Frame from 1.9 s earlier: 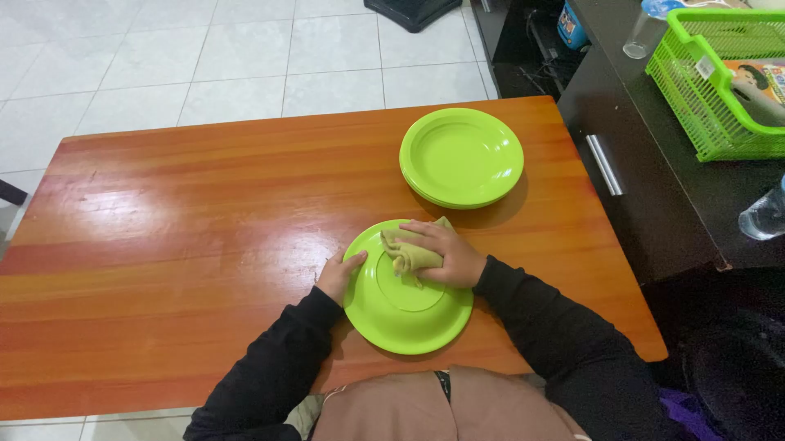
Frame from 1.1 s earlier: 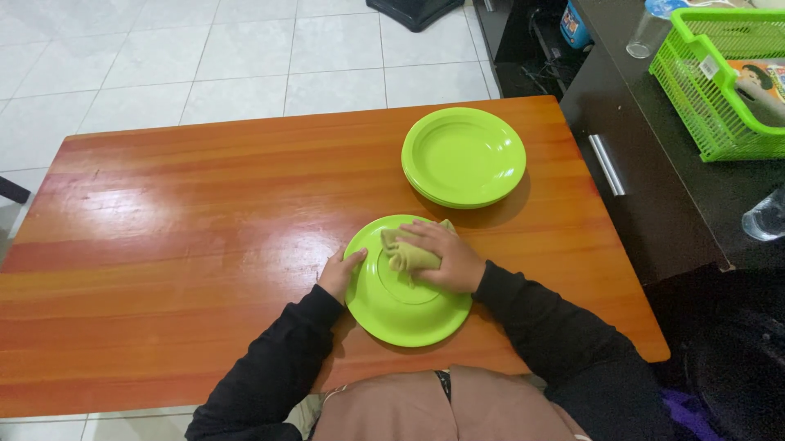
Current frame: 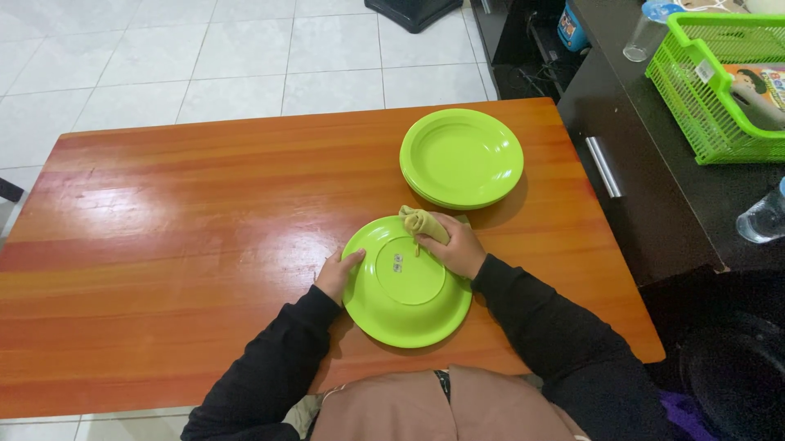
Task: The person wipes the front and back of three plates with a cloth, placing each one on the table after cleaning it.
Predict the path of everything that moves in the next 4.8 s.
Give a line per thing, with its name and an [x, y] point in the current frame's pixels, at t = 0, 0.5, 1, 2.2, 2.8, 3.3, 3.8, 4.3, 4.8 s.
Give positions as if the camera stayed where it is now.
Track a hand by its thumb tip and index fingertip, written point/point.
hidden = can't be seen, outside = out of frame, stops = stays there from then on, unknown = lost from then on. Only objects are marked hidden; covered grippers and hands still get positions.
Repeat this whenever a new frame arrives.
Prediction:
green plastic plate: [406, 282] [407, 282] [407, 283] [406, 288] [409, 290] [412, 298] [414, 302] [419, 304] [421, 301]
yellow-green cloth: [424, 224] [424, 224] [425, 224] [403, 273] [423, 226] [397, 329] [412, 243] [391, 314] [410, 242]
left hand: [361, 252]/[366, 247] [362, 252]/[365, 247] [362, 252]/[366, 247] [364, 254]/[368, 251] [367, 255]/[371, 251] [365, 254]/[375, 257] [356, 247]/[380, 250] stops
right hand: [418, 239]/[419, 215] [418, 239]/[419, 215] [418, 240]/[420, 215] [398, 303]/[380, 260] [419, 243]/[418, 216] [408, 355]/[364, 333] [408, 258]/[408, 220] [400, 350]/[364, 314] [406, 265]/[398, 234]

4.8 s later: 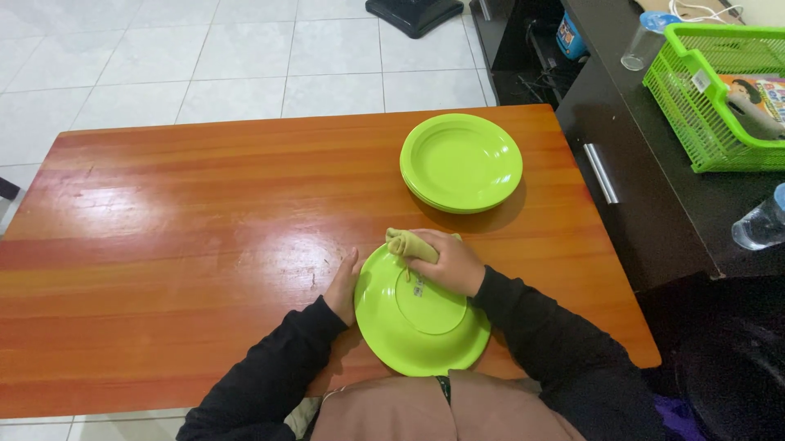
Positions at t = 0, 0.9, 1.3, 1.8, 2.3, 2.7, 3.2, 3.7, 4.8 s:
green plastic plate: [422, 305] [405, 289] [403, 286] stops
yellow-green cloth: [412, 246] [404, 269] [420, 237] [420, 236] [403, 291] [397, 298] [407, 262] [419, 242] [402, 282]
left hand: [354, 249]/[387, 255] [336, 241]/[368, 246] [345, 248]/[365, 248] [349, 251]/[360, 250] [342, 246]/[363, 246] [354, 253]/[363, 249] [355, 254]/[362, 250] stops
right hand: [409, 269]/[400, 237] [403, 299]/[386, 257] [419, 254]/[412, 219] [418, 255]/[411, 220] [405, 318]/[384, 280] [399, 326]/[375, 289] [408, 290]/[393, 250] [420, 262]/[410, 224] [406, 311]/[384, 268]

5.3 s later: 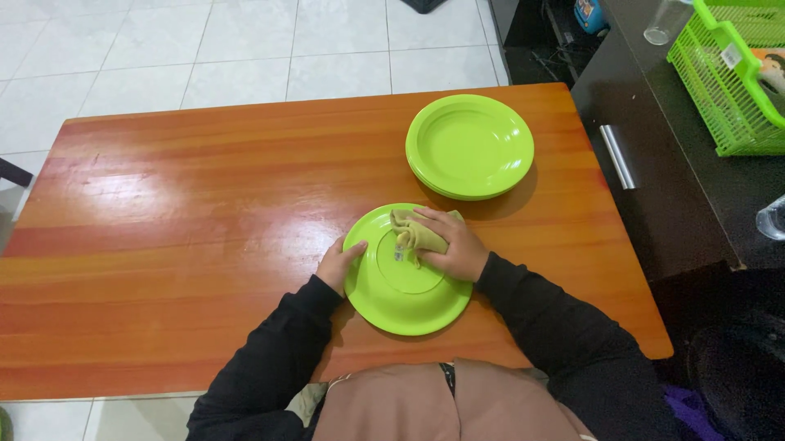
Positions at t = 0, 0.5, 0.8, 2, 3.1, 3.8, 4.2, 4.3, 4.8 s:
yellow-green cloth: [420, 234] [397, 296] [424, 225] [421, 229] [423, 229] [421, 227] [420, 231] [415, 242] [398, 274]
right hand: [419, 258]/[409, 218] [403, 327]/[372, 296] [423, 251]/[414, 208] [421, 249]/[414, 210] [421, 249]/[414, 211] [421, 248]/[413, 211] [422, 252]/[412, 213] [418, 265]/[404, 224] [394, 305]/[375, 264]

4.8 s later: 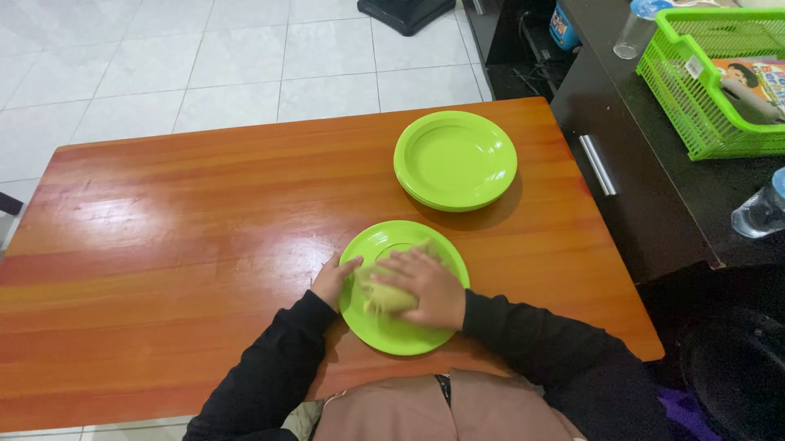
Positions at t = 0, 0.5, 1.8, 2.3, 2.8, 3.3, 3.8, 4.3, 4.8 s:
yellow-green cloth: [391, 290] [413, 243] [414, 237] [413, 238] [413, 237] [413, 237] [394, 333] [415, 236] [415, 236]
right hand: [388, 322]/[367, 281] [411, 259]/[412, 220] [413, 256]/[407, 224] [412, 257]/[407, 224] [411, 257]/[404, 226] [412, 257]/[405, 225] [402, 363]/[363, 339] [413, 257]/[409, 223] [415, 257]/[408, 224]

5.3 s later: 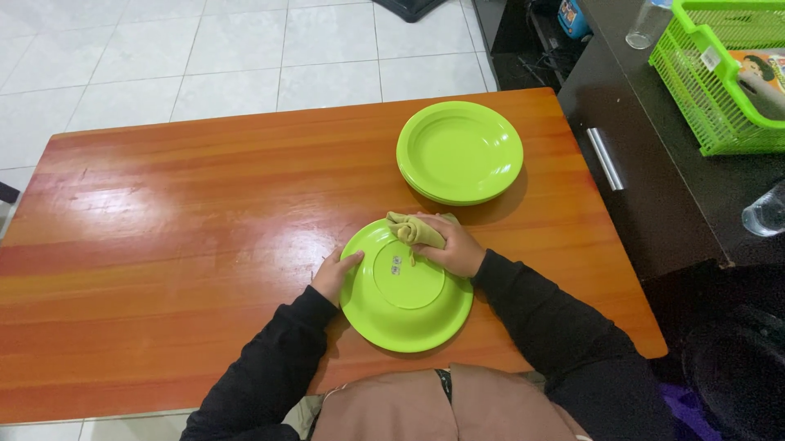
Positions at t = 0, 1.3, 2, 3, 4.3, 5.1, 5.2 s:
green plastic plate: [406, 285] [405, 283] [406, 292] [418, 298] [368, 247] [389, 230] [371, 216]
yellow-green cloth: [417, 230] [412, 247] [416, 232] [396, 340] [409, 259] [420, 286] [421, 289]
left hand: [360, 252]/[363, 246] [360, 253]/[363, 247] [363, 256]/[365, 248] [351, 246]/[385, 249] [307, 248]/[319, 234] [376, 288]/[401, 280] [365, 278]/[391, 262]
right hand: [415, 251]/[409, 219] [415, 267]/[402, 221] [409, 258]/[403, 223] [407, 377]/[369, 356] [399, 294]/[389, 253] [413, 238]/[397, 221] [411, 239]/[392, 230]

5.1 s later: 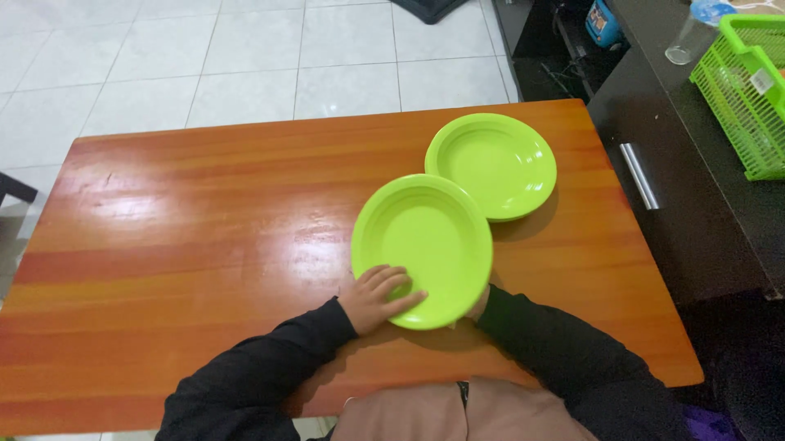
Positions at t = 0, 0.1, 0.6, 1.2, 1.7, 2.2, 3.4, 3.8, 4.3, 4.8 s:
green plastic plate: [422, 251] [405, 237] [364, 218] [370, 220] [352, 211] stops
yellow-green cloth: [444, 303] [445, 306] [456, 254] [466, 265] [466, 305] [462, 318] [516, 282] [496, 235] [437, 343] [426, 307]
green plastic plate: [492, 164] [492, 164] [492, 164] [492, 164] [492, 164] [494, 157] [458, 299] [456, 318] [455, 309] [452, 307]
left hand: [400, 303]/[427, 297] [390, 293]/[417, 279] [373, 278]/[387, 252] [376, 276]/[387, 249] [410, 245]/[402, 211] [455, 163]/[402, 137] [386, 271]/[382, 239] [393, 291]/[392, 261] [396, 285]/[395, 254] [391, 282]/[385, 250]
right hand: [438, 254]/[421, 236] [437, 256]/[416, 245] [479, 218]/[445, 221] [480, 251]/[454, 250] [478, 308]/[448, 297] [479, 332]/[452, 325] [519, 297]/[495, 291] [493, 242]/[492, 242] [453, 363]/[409, 316] [446, 330]/[412, 283]

